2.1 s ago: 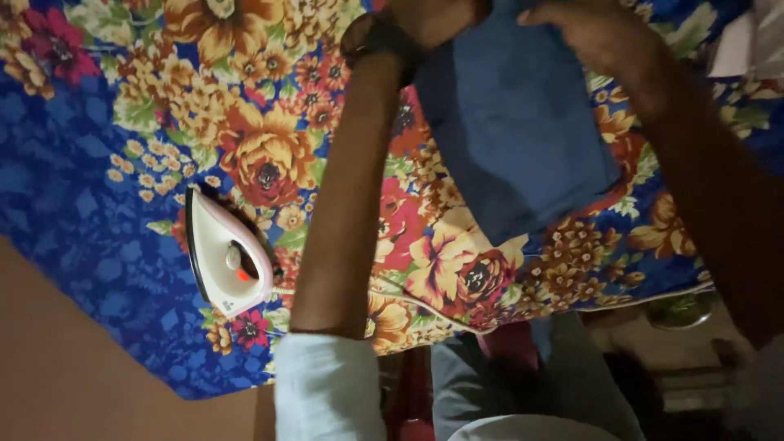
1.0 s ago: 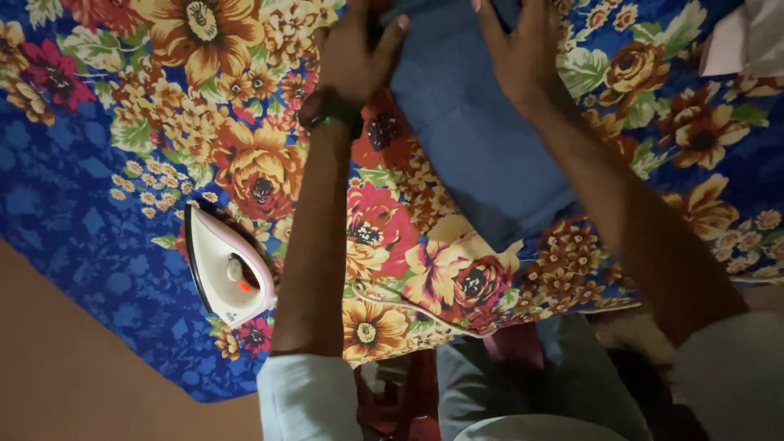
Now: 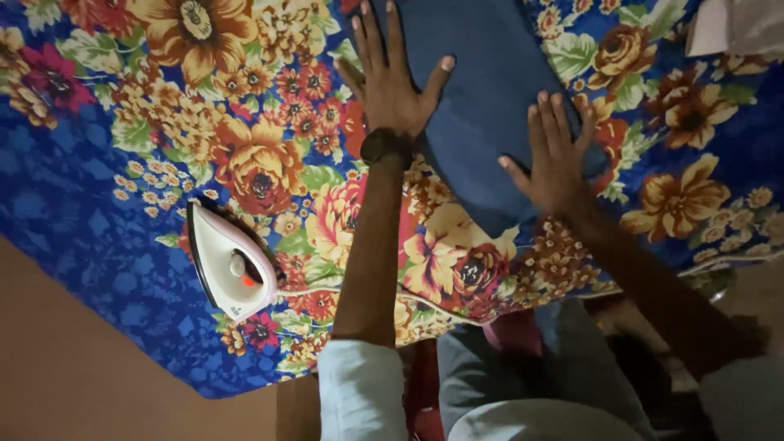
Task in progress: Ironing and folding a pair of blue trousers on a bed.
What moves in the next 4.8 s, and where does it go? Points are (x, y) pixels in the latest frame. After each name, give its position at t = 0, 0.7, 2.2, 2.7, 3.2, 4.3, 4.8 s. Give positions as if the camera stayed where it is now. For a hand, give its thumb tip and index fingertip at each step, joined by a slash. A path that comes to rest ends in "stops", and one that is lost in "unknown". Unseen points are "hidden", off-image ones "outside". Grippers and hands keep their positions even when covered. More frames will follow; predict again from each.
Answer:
white and pink iron: (232, 265) (227, 263) (578, 193) (583, 197) (477, 198) (389, 88) (433, 95)
left hand: (452, 62)/(391, 7) (286, 243)/(232, 249) (579, 202)/(543, 195) (600, 207)/(567, 198) (465, 205)/(458, 215) (350, 46)/(379, 79) (409, 49)/(430, 83)
right hand: (499, 168)/(527, 119) (447, 288)/(450, 250) (662, 152)/(687, 117) (541, 51)/outside (530, 48)/outside (502, 52)/(511, 7) (509, 11)/outside

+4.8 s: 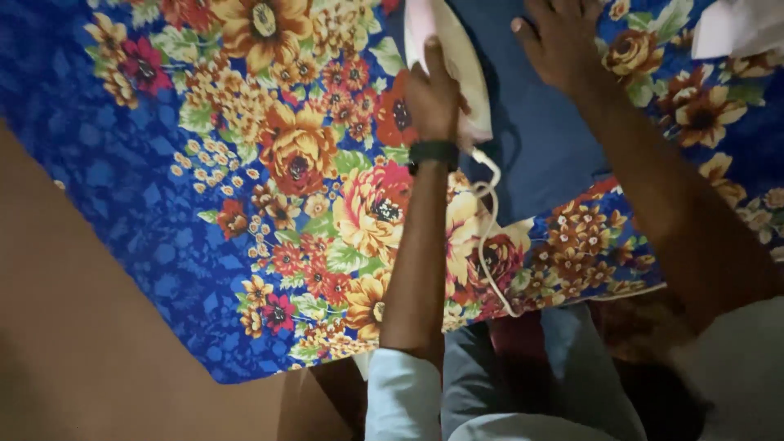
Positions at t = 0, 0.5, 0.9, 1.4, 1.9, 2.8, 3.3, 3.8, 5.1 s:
folded blue trousers: (521, 96) (521, 96) (521, 96) (521, 96) (521, 96) (487, 99) (483, 77) (497, 76) (376, 110)
white and pink iron: (447, 71) (478, 70) (520, 30) (557, 91) (230, 291) (230, 310) stops
left hand: (432, 49)/(449, 84) (470, 22)/(482, 68) outside/(521, 32) (530, 90)/(522, 121) (269, 281)/(248, 278) (384, 207)/(369, 194) (441, 53)/(431, 56) (420, 26)/(406, 21) (279, 117)/(282, 109)

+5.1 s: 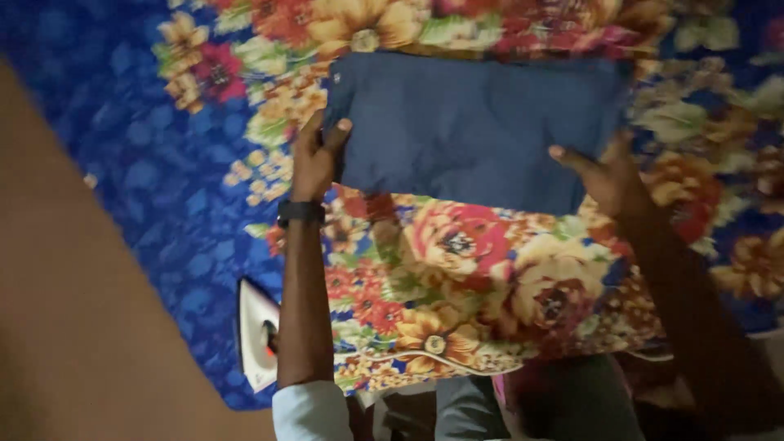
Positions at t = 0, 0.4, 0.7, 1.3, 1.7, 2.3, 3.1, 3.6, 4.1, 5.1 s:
folded blue trousers: (472, 132) (309, 130) (333, 155) (416, 175) (444, 182) (443, 171) (442, 171) (448, 176) (448, 173) (460, 180)
left hand: (349, 122)/(349, 112) (239, 176)/(227, 169) (261, 186)/(265, 171) (315, 243)/(314, 221) (371, 254)/(366, 226) (396, 249)/(377, 219) (388, 234)/(379, 214) (382, 232)/(377, 223) (382, 243)/(368, 221) (380, 243)/(370, 239)
right hand: (558, 149)/(574, 120) (380, 104)/(370, 67) (393, 124)/(391, 101) (554, 167)/(529, 143) (557, 173)/(538, 159) (481, 214)/(480, 175) (468, 212)/(464, 202) (400, 235)/(402, 226) (406, 216)/(409, 221) (423, 231)/(433, 220)

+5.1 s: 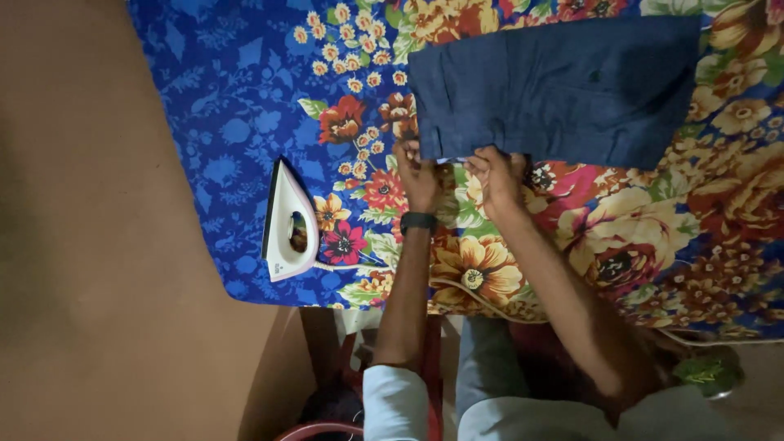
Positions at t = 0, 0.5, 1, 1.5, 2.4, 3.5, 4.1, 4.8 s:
folded blue trousers: (551, 96) (552, 93) (554, 93) (548, 92) (546, 101) (562, 84) stops
white and pink iron: (290, 225) (290, 225) (290, 225) (290, 225) (290, 225) (289, 217) (314, 190) (664, 71)
left hand: (429, 150)/(420, 143) (437, 149)/(437, 145) (432, 142)/(431, 153) (424, 147)/(427, 154) (447, 139)/(421, 117) (341, 226)/(301, 216) (310, 198)/(307, 209) (634, 61)/(608, 97)
right hand: (484, 148)/(496, 140) (467, 142)/(474, 136) (477, 145)/(497, 130) (472, 154)/(481, 148) (526, 159)/(524, 165) (571, 142)/(621, 104) (588, 138)/(672, 102) (645, 142)/(685, 106)

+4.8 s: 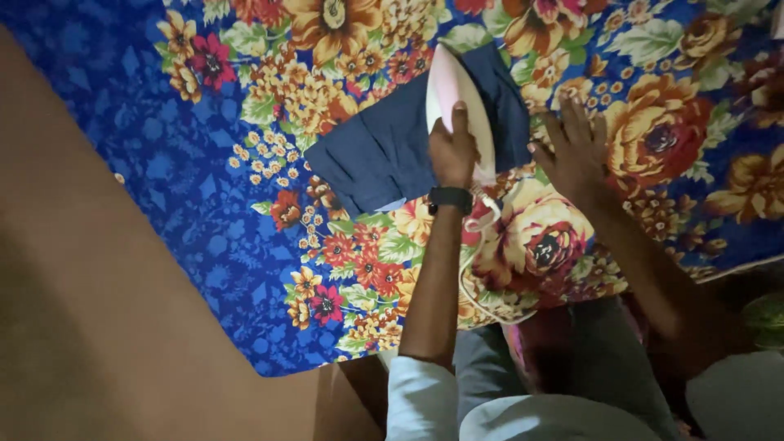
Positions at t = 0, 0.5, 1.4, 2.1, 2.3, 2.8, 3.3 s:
white and pink iron: (459, 119) (506, 129) (354, 176) (283, 285) (295, 295) (301, 290) (301, 290)
left hand: (461, 108)/(468, 133) (495, 108)/(499, 131) (341, 168)/(356, 179) (311, 272)/(302, 279) (326, 282)/(311, 283) (352, 156)/(345, 165) (347, 172)/(338, 165)
right hand: (532, 148)/(546, 110) (553, 150)/(562, 112) (594, 157)/(596, 127) (500, 99)/(518, 73) (505, 106)/(526, 97) (495, 108)/(503, 90) (501, 110)/(522, 104)

